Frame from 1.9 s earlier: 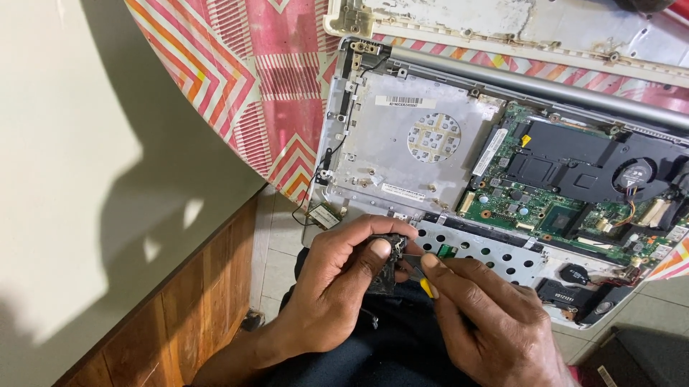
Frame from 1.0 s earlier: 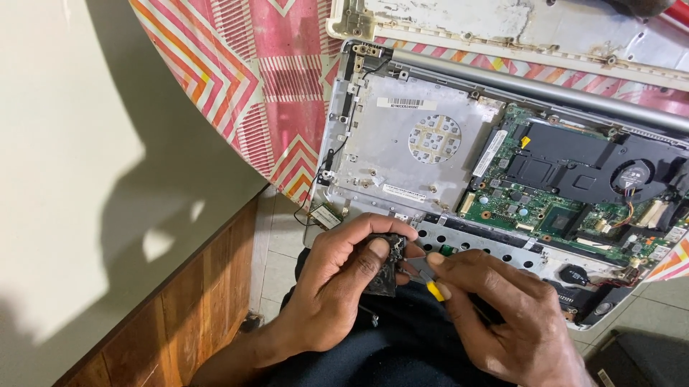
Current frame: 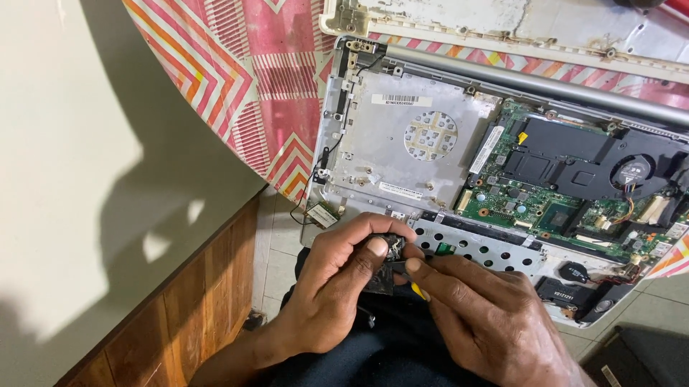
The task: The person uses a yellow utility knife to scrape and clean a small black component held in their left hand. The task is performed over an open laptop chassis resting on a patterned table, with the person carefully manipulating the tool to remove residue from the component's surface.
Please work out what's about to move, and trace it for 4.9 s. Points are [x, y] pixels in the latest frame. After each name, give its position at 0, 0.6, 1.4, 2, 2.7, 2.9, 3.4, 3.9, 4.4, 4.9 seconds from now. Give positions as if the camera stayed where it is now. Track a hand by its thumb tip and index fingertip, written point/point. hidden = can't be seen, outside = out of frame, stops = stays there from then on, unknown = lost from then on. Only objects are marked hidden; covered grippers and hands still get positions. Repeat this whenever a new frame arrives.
yellow and black utility knife: [423, 293] [425, 290] [458, 302] [503, 279] [525, 198] [524, 197] [581, 219] stops
left hand: [385, 240]/[415, 238] [382, 242]/[420, 245] [383, 239]/[419, 245] [389, 254]/[418, 250] [385, 259]/[418, 220] [385, 261]/[417, 215] [390, 266]/[413, 211] [391, 256]/[415, 215] [389, 249]/[418, 229] [385, 245]/[413, 226]
right hand: [432, 292]/[411, 268] [430, 284]/[421, 264] [439, 287]/[429, 271] [512, 240]/[526, 221] [559, 176]/[511, 177] [555, 182]/[512, 170] [412, 262]/[410, 252] [407, 251]/[416, 254] [408, 265]/[413, 267] [414, 281]/[419, 264]

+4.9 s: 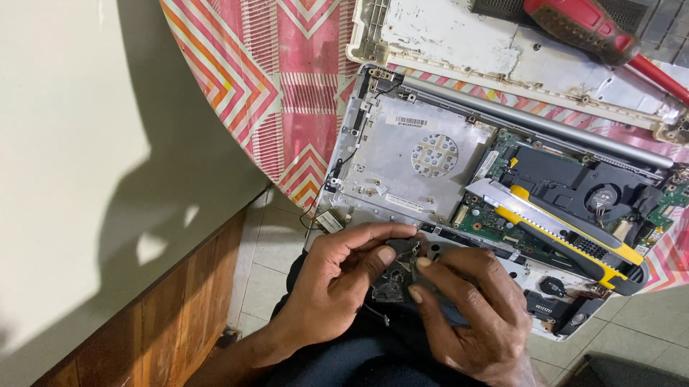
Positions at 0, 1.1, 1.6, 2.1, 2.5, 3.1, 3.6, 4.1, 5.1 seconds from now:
small black component: [394, 272] [393, 265] [395, 271] [402, 275] [406, 270] [406, 269] [408, 269] stops
left hand: [393, 249]/[417, 233] [388, 248]/[409, 223] [393, 252]/[415, 232] [403, 262]/[412, 237] [413, 262]/[418, 240] [415, 252]/[423, 233] [416, 251]/[423, 233] stops
right hand: [415, 284]/[421, 268] [435, 281]/[451, 261] [431, 275]/[461, 288] [450, 267]/[433, 236] [445, 270]/[435, 239] [439, 266]/[434, 249] [442, 260]/[434, 246] [446, 259]/[452, 271] [443, 257]/[454, 270]

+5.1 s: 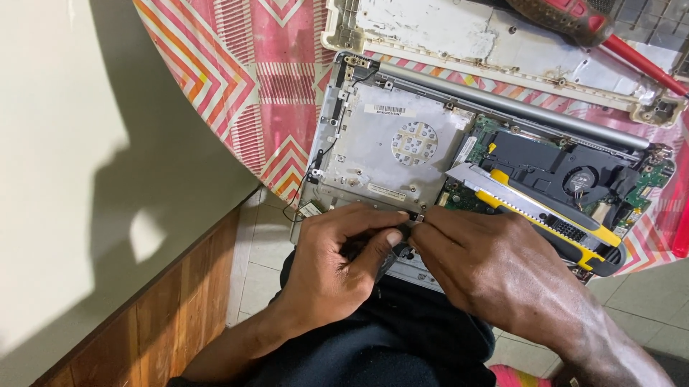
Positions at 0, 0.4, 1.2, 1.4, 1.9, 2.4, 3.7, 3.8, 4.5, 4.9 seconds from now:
yellow and black utility knife: [540, 216] [540, 216] [540, 216] [540, 216] [540, 216] [540, 216] [540, 216] [540, 216] [540, 216] [529, 204]
small black component: [393, 252] [395, 253] [393, 253] [393, 255] [393, 257] [361, 274] [391, 268] [385, 269] [378, 263] [380, 263]
left hand: [399, 232]/[408, 217] [401, 236]/[407, 220] [400, 237]/[409, 222] [400, 238]/[408, 223] [395, 242]/[403, 226] [409, 276]/[403, 251] [402, 254]/[414, 231] [406, 257]/[414, 231] [391, 250]/[406, 227] [393, 239]/[408, 225]
right hand: [425, 243]/[435, 255] [421, 245]/[425, 246] [420, 248]/[429, 257] [422, 251]/[423, 254] [457, 247]/[453, 255] outside outside outside [524, 219]/[546, 177] [515, 228]/[533, 191]

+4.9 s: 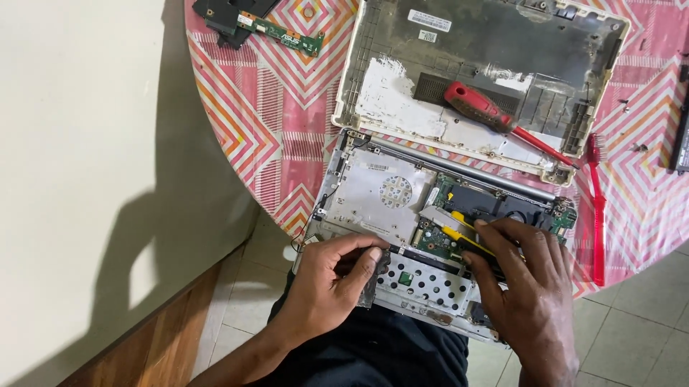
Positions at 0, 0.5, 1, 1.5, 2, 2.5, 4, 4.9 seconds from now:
yellow and black utility knife: [480, 240] [467, 322] [442, 302] [444, 305] [448, 308] [448, 305] [441, 308] [439, 308]
small black component: [370, 276] [370, 271] [378, 271] [380, 268] stops
right hand: [471, 256]/[479, 227] [446, 307]/[465, 297] [436, 309]/[430, 262] [433, 301]/[421, 259] [433, 301]/[415, 264] [435, 301]/[418, 258] [433, 304]/[411, 263] [431, 305]/[407, 268]

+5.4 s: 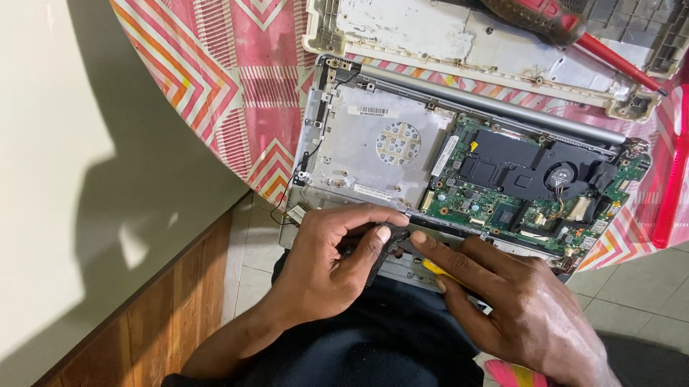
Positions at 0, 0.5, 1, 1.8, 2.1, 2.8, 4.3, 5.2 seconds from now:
yellow and black utility knife: [454, 282] [464, 281] [453, 282] [457, 305] [458, 311] [415, 294] stops
left hand: [387, 229]/[408, 222] [384, 230]/[408, 223] [384, 233]/[406, 224] [387, 234]/[411, 221] [381, 232]/[408, 218] [388, 271]/[395, 215] [400, 274]/[392, 217] [398, 277]/[395, 216]
right hand: [446, 282]/[417, 236] [445, 281]/[418, 233] [442, 284]/[412, 239] [433, 296]/[426, 242] [432, 307]/[449, 263] [397, 297]/[407, 252] [397, 289]/[405, 248] [399, 295]/[406, 251]

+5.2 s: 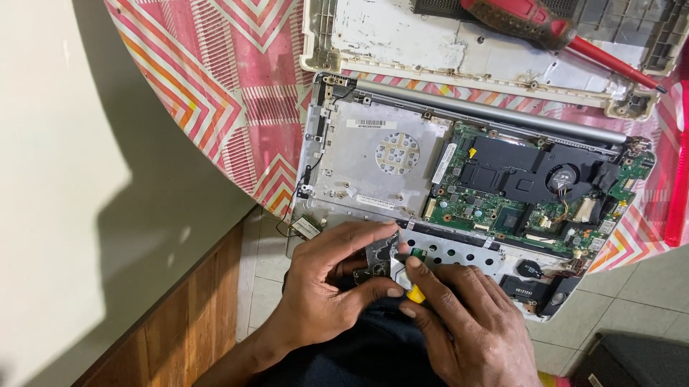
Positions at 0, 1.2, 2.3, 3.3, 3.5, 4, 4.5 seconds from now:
yellow and black utility knife: [422, 301] [430, 296] [447, 288] [440, 288] [444, 289] stops
left hand: [403, 287]/[397, 226] [402, 279]/[397, 232] [393, 258]/[401, 221] [391, 256]/[402, 236] [387, 256]/[401, 232] [389, 257]/[400, 238] [389, 260]/[401, 241]
right hand: [405, 304]/[410, 259] [410, 295]/[423, 252] [430, 275]/[434, 242] [421, 277]/[416, 249] [427, 277]/[428, 248] [421, 277]/[417, 251] [426, 277]/[427, 247]

